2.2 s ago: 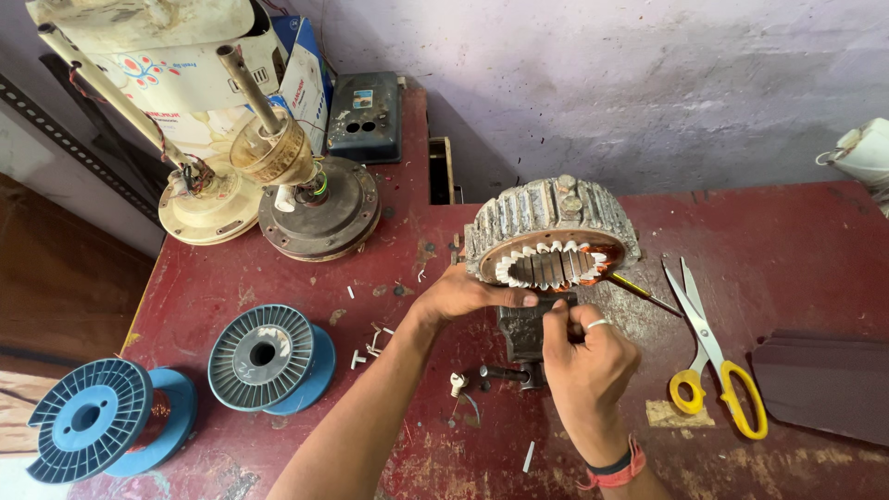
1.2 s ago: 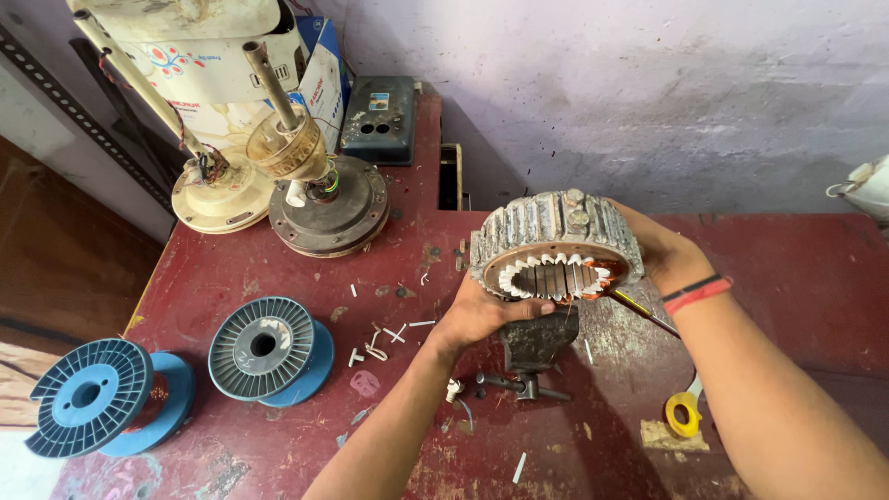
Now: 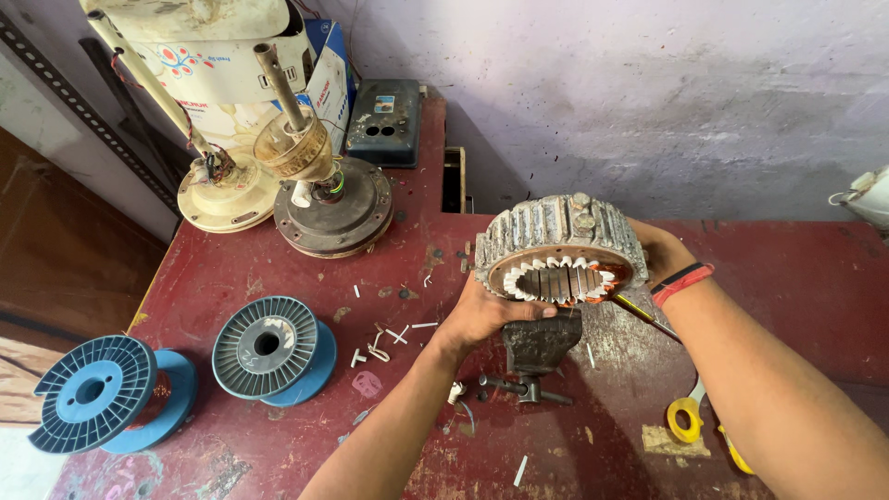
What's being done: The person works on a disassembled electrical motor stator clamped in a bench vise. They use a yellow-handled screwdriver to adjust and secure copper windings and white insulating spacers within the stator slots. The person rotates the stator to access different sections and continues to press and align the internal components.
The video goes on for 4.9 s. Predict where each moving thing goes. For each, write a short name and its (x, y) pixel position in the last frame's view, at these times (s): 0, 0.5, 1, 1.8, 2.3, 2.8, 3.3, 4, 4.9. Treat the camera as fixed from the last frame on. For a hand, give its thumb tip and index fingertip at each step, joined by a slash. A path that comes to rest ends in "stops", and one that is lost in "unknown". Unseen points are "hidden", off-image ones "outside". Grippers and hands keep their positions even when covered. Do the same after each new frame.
yellow-handled screwdriver: (624, 303) (624, 303) (624, 303) (700, 163) (554, 161) (530, 175) (556, 171) (496, 191) (512, 178)
right hand: (572, 230)/(564, 233) (572, 232)/(565, 232) (595, 247)/(598, 237) (662, 206)/(660, 205) (560, 200)/(549, 201) (553, 202)/(536, 204) (562, 221)/(550, 214) (536, 219)/(515, 218) (542, 217)/(521, 210)

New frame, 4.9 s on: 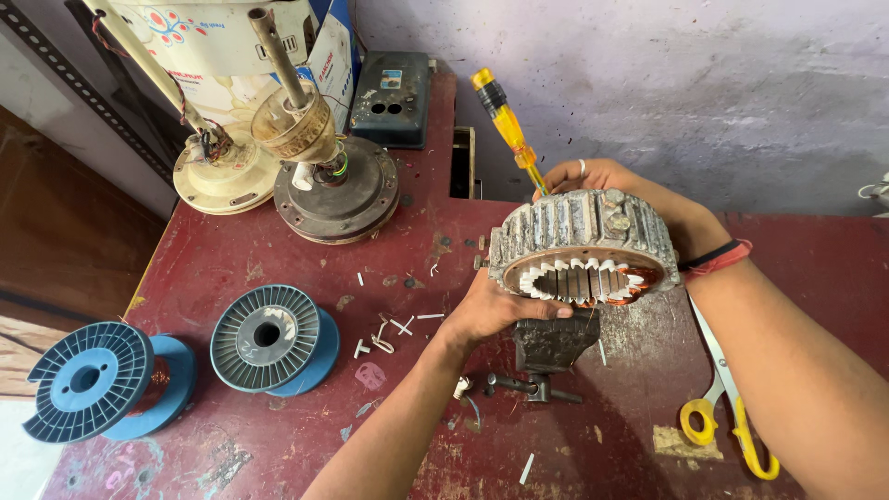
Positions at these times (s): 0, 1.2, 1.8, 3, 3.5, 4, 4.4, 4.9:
yellow-handled screwdriver: (528, 162) (548, 150) (532, 160) (558, 152) (616, 178) (622, 167) (618, 166) (614, 163)
right hand: (559, 205)/(536, 196) (563, 197)/(550, 192) (558, 204)/(540, 195) (579, 198)/(562, 193) (602, 215)/(587, 206) (619, 207)/(605, 197) (610, 209)/(595, 199) (605, 212)/(591, 202)

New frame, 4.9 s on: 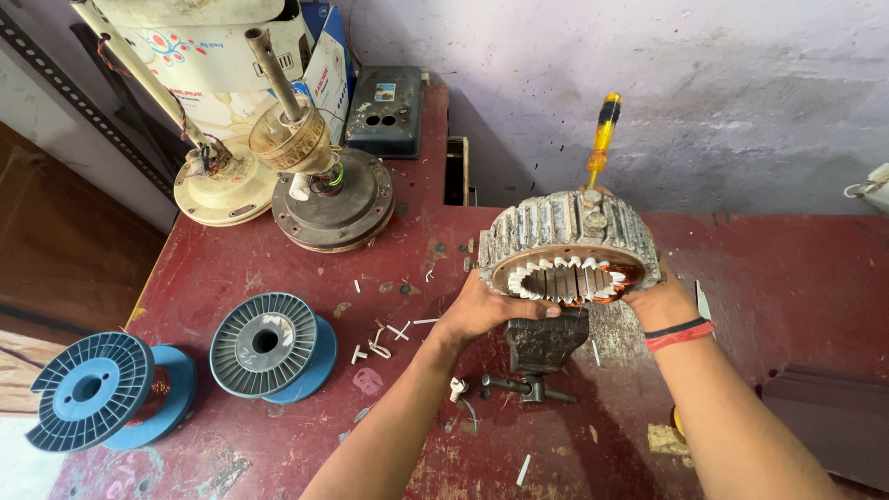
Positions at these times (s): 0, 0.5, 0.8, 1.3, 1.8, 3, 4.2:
yellow-handled screwdriver: (594, 167) (604, 172) (595, 177) (598, 172) (820, 271) (564, 393) (675, 433)
right hand: (590, 214)/(576, 205) (589, 219)/(575, 211) (587, 219)/(574, 211) (590, 223)/(578, 213) (749, 289)/(753, 281) (567, 341)/(569, 332) (597, 355)/(603, 339)

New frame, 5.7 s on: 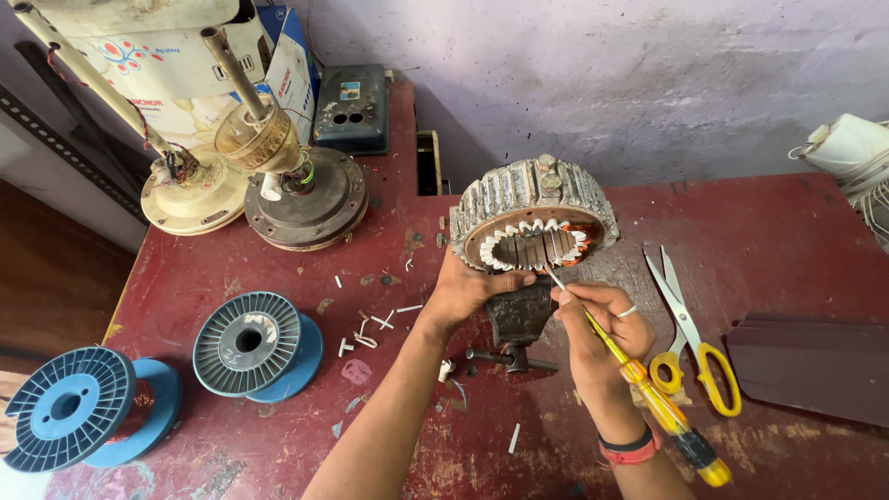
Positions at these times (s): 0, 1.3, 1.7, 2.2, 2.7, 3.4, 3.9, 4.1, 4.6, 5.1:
yellow-handled screwdriver: (629, 367) (577, 347) (575, 343) (576, 344) (584, 364) (572, 345) (581, 352) (582, 350) (580, 343) (572, 341)
right hand: (564, 298)/(572, 289) (547, 265)/(560, 279) (543, 265)/(555, 272) (543, 266)/(556, 270) (551, 291)/(570, 296) (541, 284)/(556, 270) (551, 290)/(566, 283) (554, 286)/(566, 282) (553, 280)/(563, 274) (549, 268)/(556, 279)

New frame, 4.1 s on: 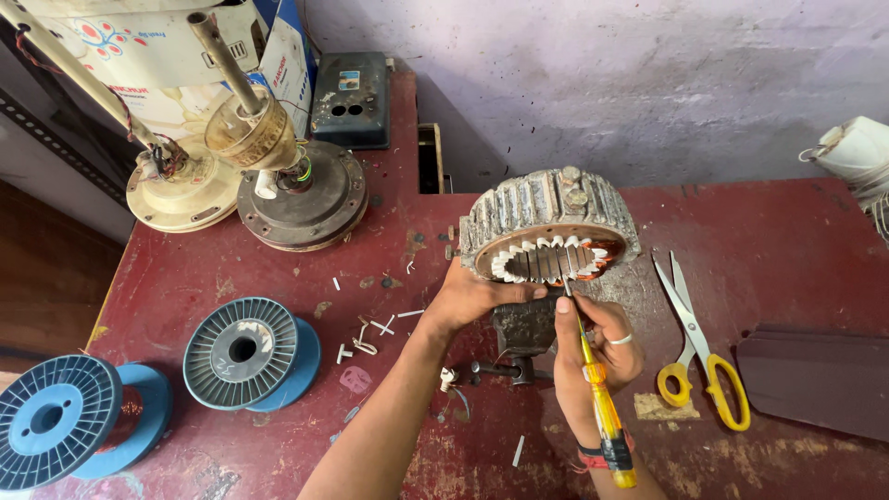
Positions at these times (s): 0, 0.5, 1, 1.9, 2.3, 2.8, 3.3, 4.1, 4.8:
yellow-handled screwdriver: (593, 371) (591, 364) (582, 361) (582, 364) (589, 419) (564, 401) (548, 365) (691, 489) (615, 370)
dark metal bench vise: (525, 331) (525, 331) (525, 331) (525, 331) (525, 331) (525, 331) (525, 331) (525, 331) (547, 320)
left hand: (539, 297)/(538, 252) (540, 300)/(539, 258) (535, 299)/(536, 257) (537, 295)/(537, 251) (539, 299)/(535, 239) (536, 298)/(535, 248) (524, 287)/(522, 243) (459, 342)/(435, 283) (530, 326)/(514, 306)
right hand: (564, 302)/(577, 299) (563, 296)/(574, 291) (559, 284)/(566, 295) (563, 288)/(571, 303) (549, 347)/(562, 341) (533, 332)/(549, 325) (525, 294)/(536, 296) (685, 398)/(679, 370) (566, 333)/(570, 311)

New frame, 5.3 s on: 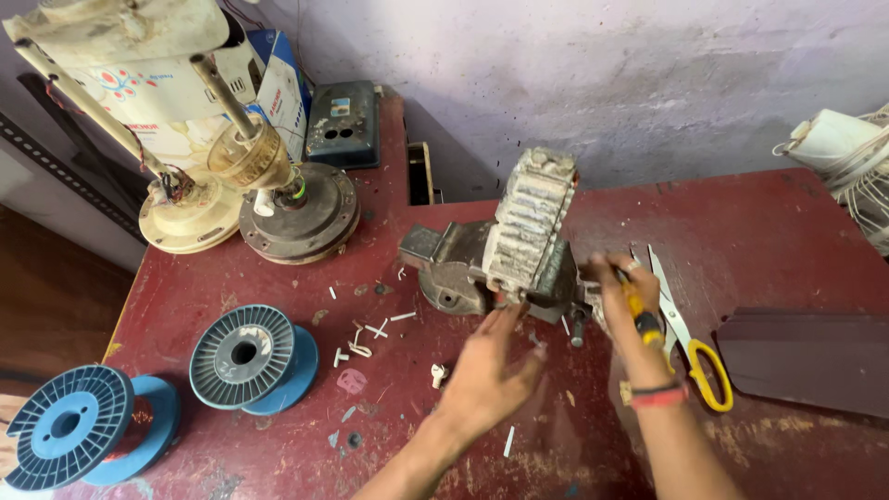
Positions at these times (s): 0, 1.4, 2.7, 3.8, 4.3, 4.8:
yellow-handled screwdriver: (629, 292) (606, 350) (552, 308) (526, 314) (507, 299) (512, 305)
ribbed motor stator with copper windings: (532, 224) (528, 196) (514, 186) stops
dark metal bench vise: (479, 271) (464, 286) (475, 330) stops
left hand: (540, 349)/(518, 292) (436, 316)/(406, 320) (505, 260)/(501, 225) stops
right hand: (594, 258)/(589, 257) (583, 293)/(593, 286) (514, 257)/(523, 243) (508, 256)/(516, 245) (501, 245)/(509, 235) (505, 253)/(511, 234)

